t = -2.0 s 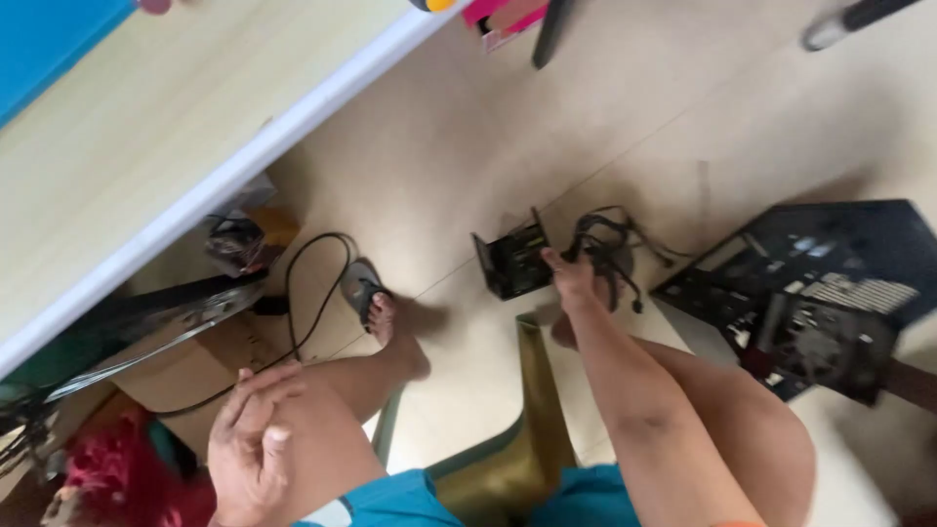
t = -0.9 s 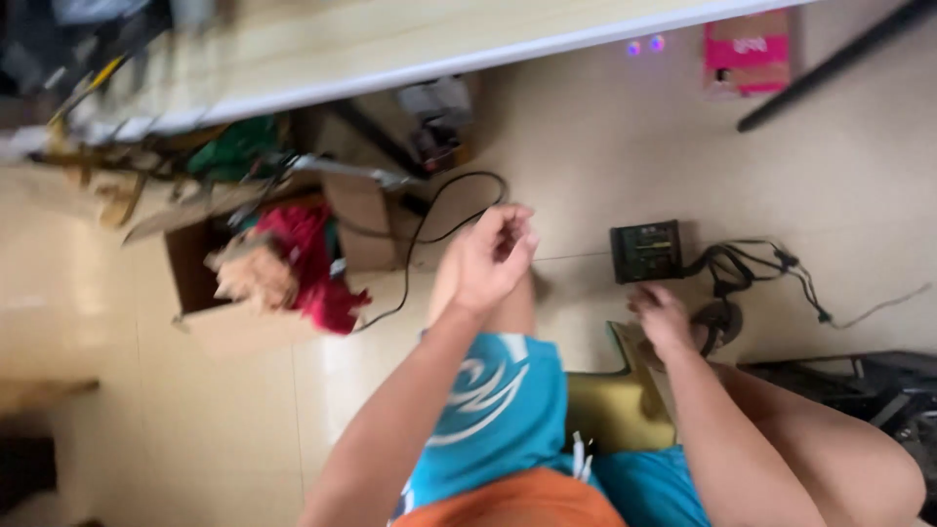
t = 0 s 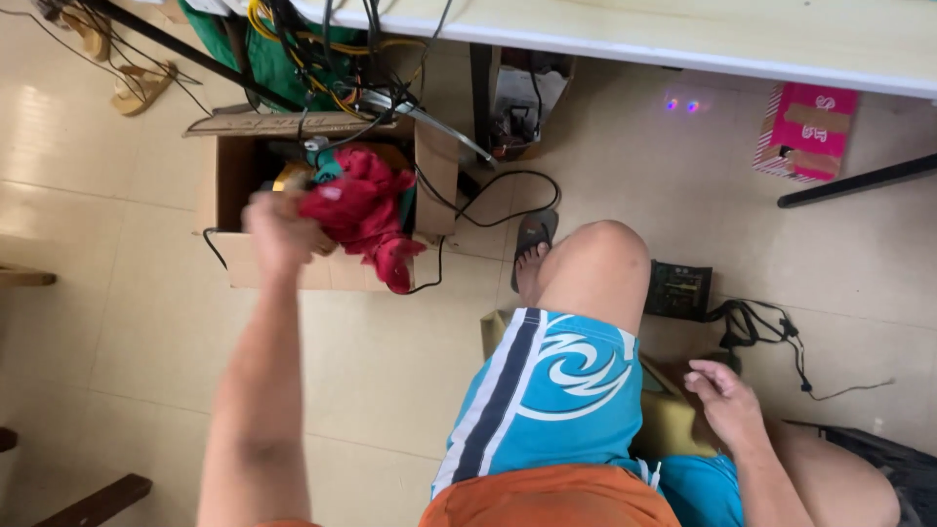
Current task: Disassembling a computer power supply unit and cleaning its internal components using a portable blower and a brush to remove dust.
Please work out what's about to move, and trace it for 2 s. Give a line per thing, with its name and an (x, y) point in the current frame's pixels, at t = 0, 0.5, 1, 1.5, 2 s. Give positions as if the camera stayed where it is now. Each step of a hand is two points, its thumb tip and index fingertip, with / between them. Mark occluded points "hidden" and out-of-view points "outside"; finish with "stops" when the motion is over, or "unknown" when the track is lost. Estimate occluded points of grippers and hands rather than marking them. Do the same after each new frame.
teal electric blower: (366, 168) (366, 168) (366, 168) (333, 195) (433, 351)
bunch of red and tan rags: (348, 209) (165, 207) (268, 238) stops
left hand: (304, 229)/(309, 207) (126, 203)/(90, 214) (406, 242)/(406, 217) (379, 226)/(359, 221) (487, 460)/(472, 426)
right hand: (695, 377)/(689, 365) (695, 382)/(689, 373) (685, 392)/(682, 386) (702, 399)/(700, 385) (581, 475)/(549, 397)

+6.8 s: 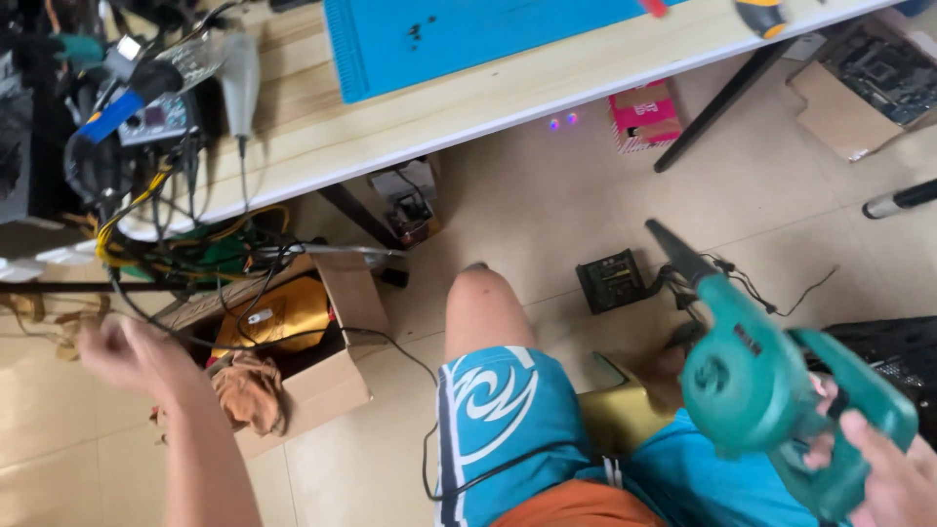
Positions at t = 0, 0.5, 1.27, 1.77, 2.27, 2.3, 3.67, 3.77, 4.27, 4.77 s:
open black power supply unit with cables: (612, 281) (612, 281) (612, 281) (604, 281) (608, 277) (606, 272) (570, 220) (565, 219) (559, 210) (565, 205)
teal electric blower: (776, 392) (769, 290) (796, 309) (750, 297) (723, 314) (740, 305) (656, 396) (659, 396) (650, 406) (666, 391)
left hand: (135, 322)/(112, 321) (438, 480)/(434, 462) (554, 237)/(550, 222) (585, 291)/(576, 299) (589, 307)/(588, 303) (587, 298)/(583, 295) (563, 243)/(537, 222) (558, 242)/(531, 221) (551, 231)/(526, 222) (549, 226)/(540, 218)
right hand: (848, 411)/(821, 393) (798, 302)/(801, 302) (802, 318)/(817, 319) (754, 321)/(748, 314) (726, 328)/(726, 325) (743, 315)/(736, 315) (686, 400)/(683, 419) (688, 399)/(685, 417) (682, 409)/(680, 424) (693, 403)/(689, 413)

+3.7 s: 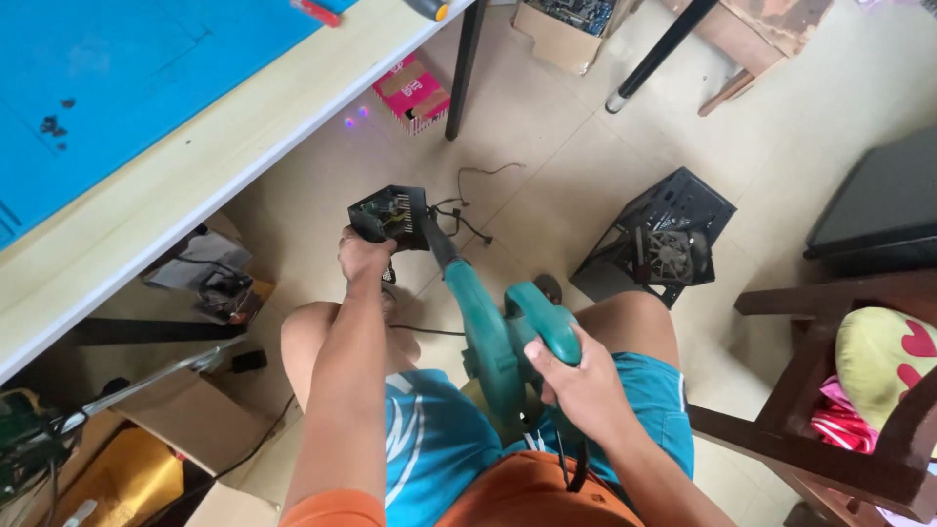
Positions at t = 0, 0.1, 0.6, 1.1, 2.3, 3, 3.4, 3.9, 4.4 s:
open black power supply unit with cables: (389, 217) (385, 218) (376, 212) (380, 203) (393, 233) (473, 222) (501, 209) (506, 179) (491, 167)
teal electric blower: (509, 348) (511, 347) (508, 360) (516, 340) (538, 316) (567, 312) (577, 308) (572, 301) (576, 293)
left hand: (392, 241)/(360, 232) (388, 243)/(354, 234) (378, 235)/(351, 236) (375, 229)/(363, 226) (398, 268)/(381, 256) (455, 240)/(450, 240) (486, 226)/(477, 219) (491, 194)/(481, 186) (474, 190)/(470, 186)
right hand: (531, 340)/(537, 355) (531, 338)/(538, 352) (531, 349)/(537, 361) (537, 339)/(541, 346) (548, 314)/(552, 313) (573, 310)/(572, 313) (579, 314)/(580, 315) (582, 316)/(581, 314) (593, 318)/(593, 322)

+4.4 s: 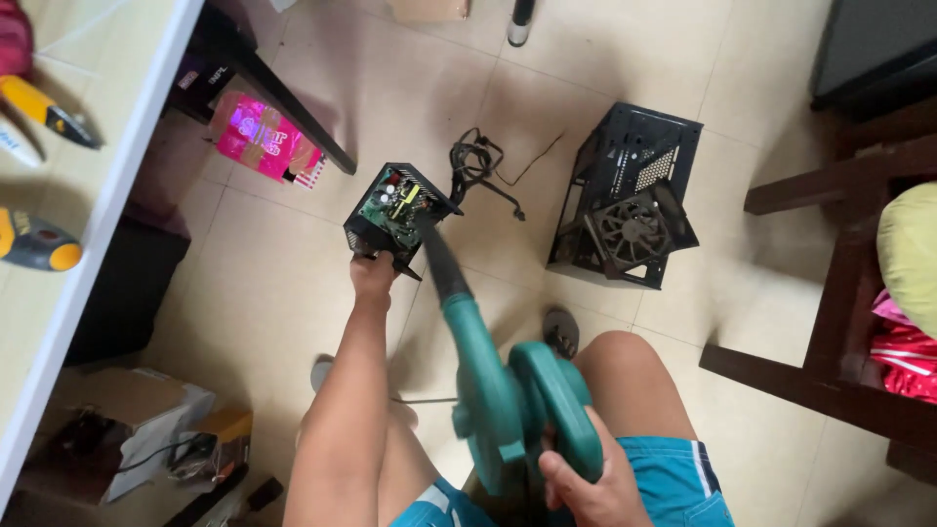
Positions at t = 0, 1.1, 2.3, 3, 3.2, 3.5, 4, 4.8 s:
open black power supply unit with cables: (397, 214) (381, 188) (389, 309) (398, 317) (391, 322) (372, 310) (348, 304) (360, 337)
teal electric blower: (515, 410) (555, 468) outside outside outside outside outside outside
left hand: (388, 253)/(385, 245) (379, 237)/(366, 225) (392, 358)/(374, 338) (390, 368)/(352, 340) (381, 370)/(360, 349) (368, 363)/(354, 354) (360, 352)/(355, 346) (363, 377)/(364, 368)
right hand: (540, 450)/(549, 434) outside/(587, 482) outside outside outside outside outside outside

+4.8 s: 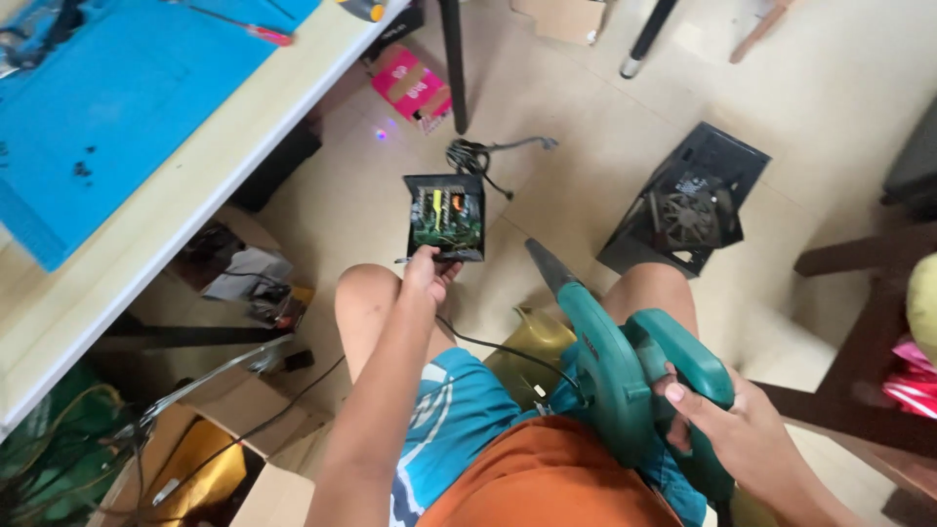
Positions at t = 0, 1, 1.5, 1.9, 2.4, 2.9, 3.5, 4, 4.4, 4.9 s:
open black power supply unit with cables: (445, 217) (424, 213) (419, 190) (439, 182) (456, 181) (448, 162) (422, 160) (431, 150) (438, 144) (490, 189)
teal electric blower: (637, 381) (628, 368) (568, 262) (530, 236) (525, 260) (509, 270) stops
brush with yellow and black handle: outside outside outside hidden hidden hidden outside (443, 12) (483, 90) (538, 194)
left hand: (437, 249)/(438, 245) (419, 237)/(422, 243) (408, 216)/(415, 222) (429, 205)/(425, 212) (444, 212)/(441, 217) (437, 191)/(429, 202) (412, 192)/(406, 189) (425, 181)/(419, 188) (435, 178)/(416, 177) (483, 235)/(443, 195)
right hand: (668, 385)/(663, 390) (663, 373)/(667, 384) (587, 251)/(589, 251) (522, 257)/(535, 234) (506, 291)/(525, 271) (520, 206)/(524, 210) outside outside (581, 82)/(574, 79) (573, 204)/(578, 192)

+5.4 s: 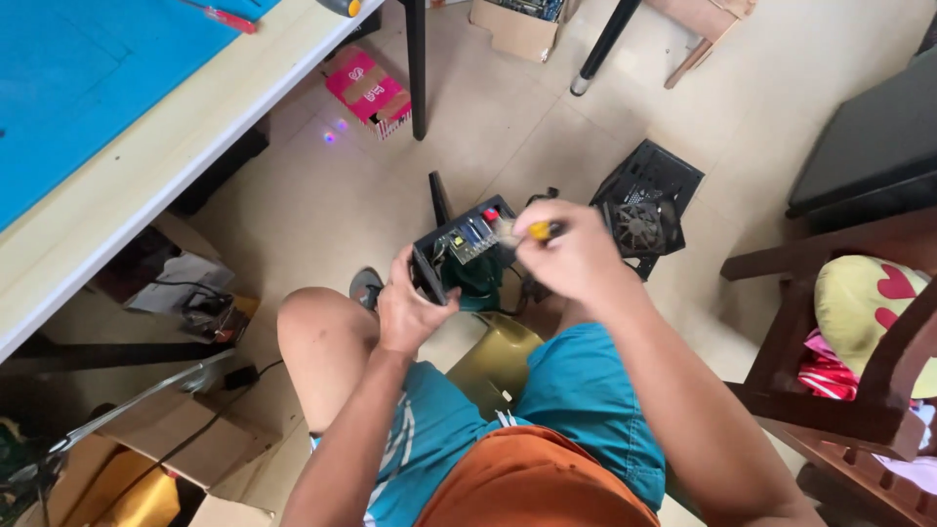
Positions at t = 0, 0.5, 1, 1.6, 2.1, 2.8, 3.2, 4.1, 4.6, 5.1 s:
open black power supply unit with cables: (466, 246) (467, 241) (469, 247) (481, 247) (481, 257) (469, 258) (468, 240) (444, 253) (431, 246) (435, 244)
brush with yellow and black handle: (533, 231) (516, 244) (525, 232) (480, 271) (473, 288) (444, 273) (450, 248) (421, 260) (416, 305) (417, 274)
left hand: (457, 291)/(414, 245) (457, 288)/(417, 243) (465, 292)/(420, 246) (473, 299)/(433, 266) (450, 286)/(443, 277) (438, 282)/(438, 266) (453, 285)/(429, 264) (395, 253)/(400, 252) (355, 250)/(408, 247) (386, 252)/(398, 252)
right hand: (520, 241)/(510, 232) (511, 247)/(507, 241) (511, 238)/(504, 226) (486, 293)/(465, 265) (477, 293)/(458, 280) (443, 274)/(428, 260) (454, 255)/(442, 239) (433, 248)/(414, 250) (414, 291)/(410, 304) (417, 281)/(397, 275)

